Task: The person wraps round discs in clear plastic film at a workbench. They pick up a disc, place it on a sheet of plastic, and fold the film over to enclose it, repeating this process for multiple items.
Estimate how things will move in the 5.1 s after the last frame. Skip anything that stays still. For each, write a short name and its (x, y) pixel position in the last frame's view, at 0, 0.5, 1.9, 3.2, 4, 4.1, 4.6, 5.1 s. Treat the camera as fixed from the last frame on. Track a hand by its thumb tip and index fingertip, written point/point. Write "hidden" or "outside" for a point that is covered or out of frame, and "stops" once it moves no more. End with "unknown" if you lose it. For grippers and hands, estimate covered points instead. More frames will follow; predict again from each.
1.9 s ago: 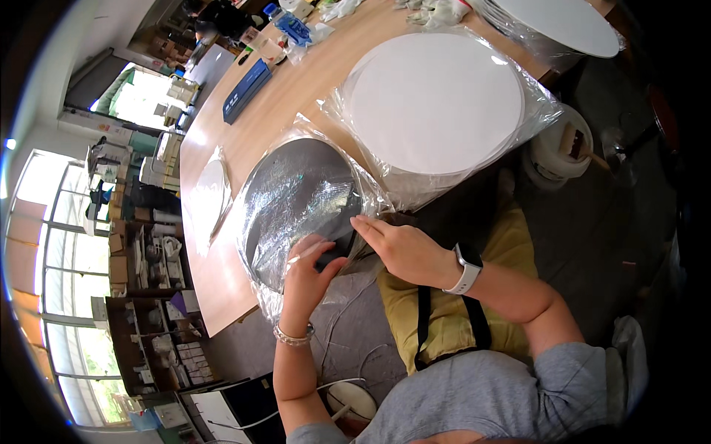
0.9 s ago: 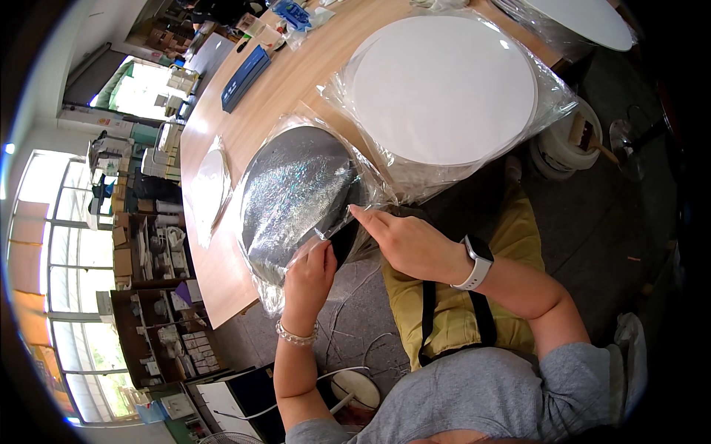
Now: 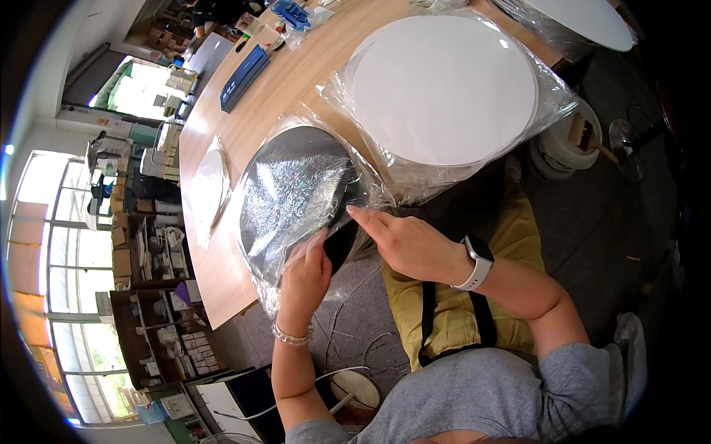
left hand: (325, 253)/(327, 237) (344, 259)/(331, 237) (347, 258)/(334, 234) (339, 257)/(335, 235) (342, 261)/(333, 237) (340, 261)/(334, 238) (324, 257)/(338, 225) (344, 261)/(336, 244)

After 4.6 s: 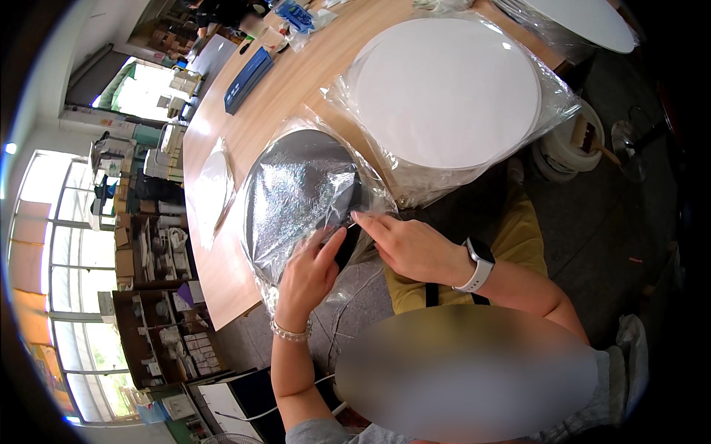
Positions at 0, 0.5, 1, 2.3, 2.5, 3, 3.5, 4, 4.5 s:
black round disc: (303, 206) (303, 206) (303, 206) (285, 212) (284, 212) (271, 227) (460, 287) (594, 174) (580, 254)
clear plastic bag with black disc: (304, 206) (304, 205) (304, 205) (295, 207) (287, 212) (291, 206) (278, 212) stops
left hand: (327, 259)/(342, 228) (347, 263)/(339, 246) (343, 263)/(335, 248) (325, 260)/(319, 241) (343, 272)/(324, 259) (351, 262)/(337, 238) (378, 292)/(376, 273) (465, 225)/(463, 207) (456, 176)/(447, 170)
right hand: (385, 245)/(360, 207) (382, 244)/(353, 199) (380, 245)/(353, 201) (326, 234)/(325, 238) (315, 218)/(329, 217) (319, 234)/(322, 227) (618, 286)/(607, 276) (662, 220)/(663, 207) (647, 269)/(641, 254)

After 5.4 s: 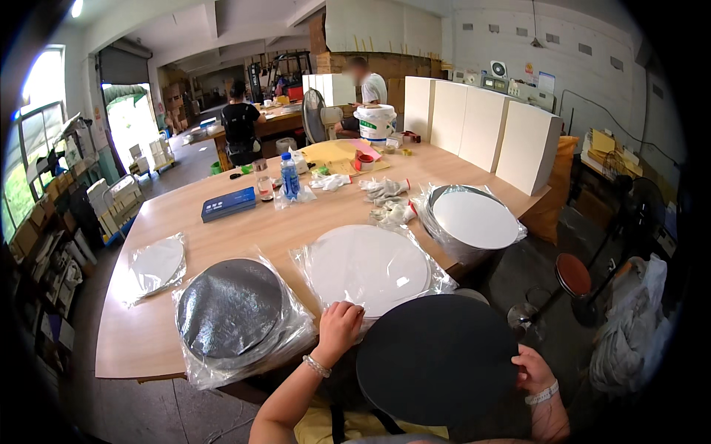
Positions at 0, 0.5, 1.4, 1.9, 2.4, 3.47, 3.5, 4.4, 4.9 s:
black round disc: (438, 359) (419, 333) (370, 269) (371, 269) (379, 268) (373, 271) (373, 271) (394, 262) (492, 192)
clear plastic bag with white disc: (369, 270) (363, 274) (368, 271) (371, 273) (379, 271) (373, 272) (373, 272) (395, 267) (493, 196)
left hand: (362, 314)/(360, 311) (343, 341)/(333, 337) (368, 341)/(374, 346) (349, 360)/(349, 337) (329, 341)/(330, 338) (364, 333)/(366, 314) (360, 333)/(363, 314) (354, 341)/(360, 316) (423, 304)/(425, 296)
right hand: (514, 359)/(504, 354) (482, 360)/(477, 352) (405, 305)/(399, 308) (459, 298)/(453, 278) (452, 290)/(451, 288) (453, 292)/(451, 295) (450, 299)/(445, 305) (427, 278)/(424, 275) (523, 227)/(522, 225)

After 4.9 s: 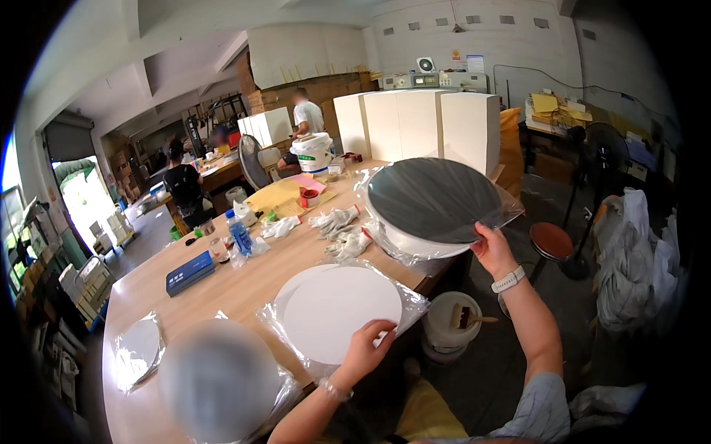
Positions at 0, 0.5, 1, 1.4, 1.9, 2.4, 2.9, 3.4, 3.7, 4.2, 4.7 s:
black round disc: (434, 201) (406, 254) (355, 321) (360, 326) stops
clear plastic bag with white disc: (437, 205) (408, 257) (357, 325) (361, 329) stops
white round disc: (419, 244) (419, 244) (419, 244) (430, 228) (388, 269) (327, 439) outside outside outside outside (274, 441)
left hand: (394, 333)/(394, 325) (342, 394)/(342, 382) outside/(248, 437) (224, 440)/(213, 426) (256, 442)/(232, 419) (254, 438)/(234, 414) (236, 430)/(240, 410) (225, 418)/(225, 386) (218, 433)/(194, 409) outside (290, 433)/(292, 426)
right hand: (479, 223)/(478, 221) (453, 278)/(451, 275) (409, 323)/(404, 345) (460, 236)/(452, 246) (460, 270)/(452, 264) (408, 380)/(397, 380) (404, 400)/(394, 399) (391, 408)/(379, 407) (371, 407)/(366, 407) (362, 425)/(360, 424) (362, 427)/(360, 426)

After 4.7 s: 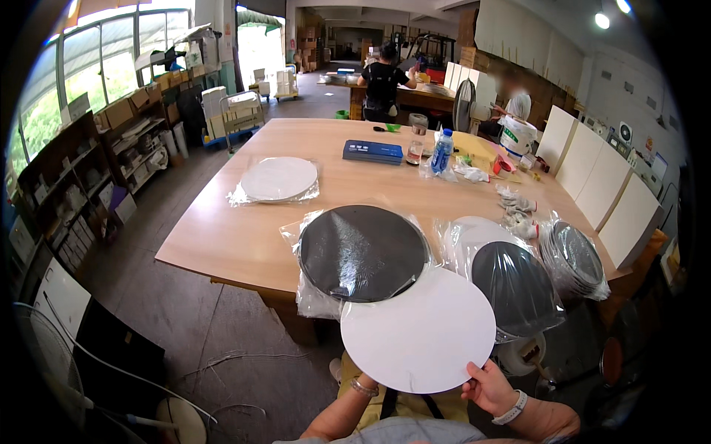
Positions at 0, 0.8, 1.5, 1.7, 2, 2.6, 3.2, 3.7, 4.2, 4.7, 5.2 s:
white round disc: (419, 330) (422, 325) (432, 313) (428, 318) (429, 323) (370, 272) (369, 260) hidden hidden hidden hidden
clear plastic bag with black disc: (363, 254) (364, 258) (364, 253) (361, 254) (361, 254) (360, 264) (360, 263) (358, 263) (364, 265) (356, 271) (353, 270)
left hand: (383, 334)/(387, 330) (347, 337)/(359, 340) (344, 336)/(350, 332) (364, 328)/(367, 315) (386, 333)/(386, 323) (385, 334)/(394, 332) (377, 340)/(386, 346) (323, 350)/(329, 338) (321, 345)/(318, 344) (314, 330)/(309, 338) (296, 305)/(283, 288)
right hand: (469, 365)/(465, 363) (479, 360)/(475, 356) (492, 336)/(487, 334) (486, 340)/(480, 338) (485, 346)/(479, 343) (395, 323)/(381, 319) (382, 312)/(363, 312) (439, 291)/(425, 272) (444, 272)/(441, 276) (430, 276)/(434, 278) (413, 253)/(408, 251)

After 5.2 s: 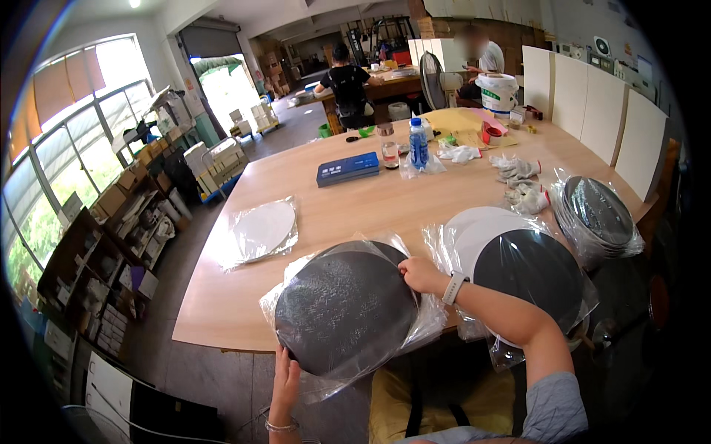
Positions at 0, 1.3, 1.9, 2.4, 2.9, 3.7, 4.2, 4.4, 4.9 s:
clear plastic bag with white disc: (528, 283) (528, 283) hidden hidden (520, 305) (610, 201) hidden hidden hidden
clear plastic bag with black disc: (345, 312) (530, 275) (541, 287) (540, 289) (528, 288) (611, 194) (601, 211) (608, 212) (608, 212)
left hand: (293, 363)/(280, 346) (489, 311)/(481, 297) (521, 366)/(528, 330) (493, 373)/(515, 342) (449, 403)/(445, 380) (443, 400)/(444, 385) (457, 393)/(459, 376) (490, 347)/(498, 334) (500, 317)/(494, 311)
right hand: (407, 274)/(402, 272) (581, 269)/(578, 249) (549, 329)/(556, 298) (561, 342)/(572, 315) (562, 320)/(558, 318) (632, 228)/(631, 230) (621, 236)/(617, 243) (617, 253)/(616, 255) (510, 313)/(511, 306)

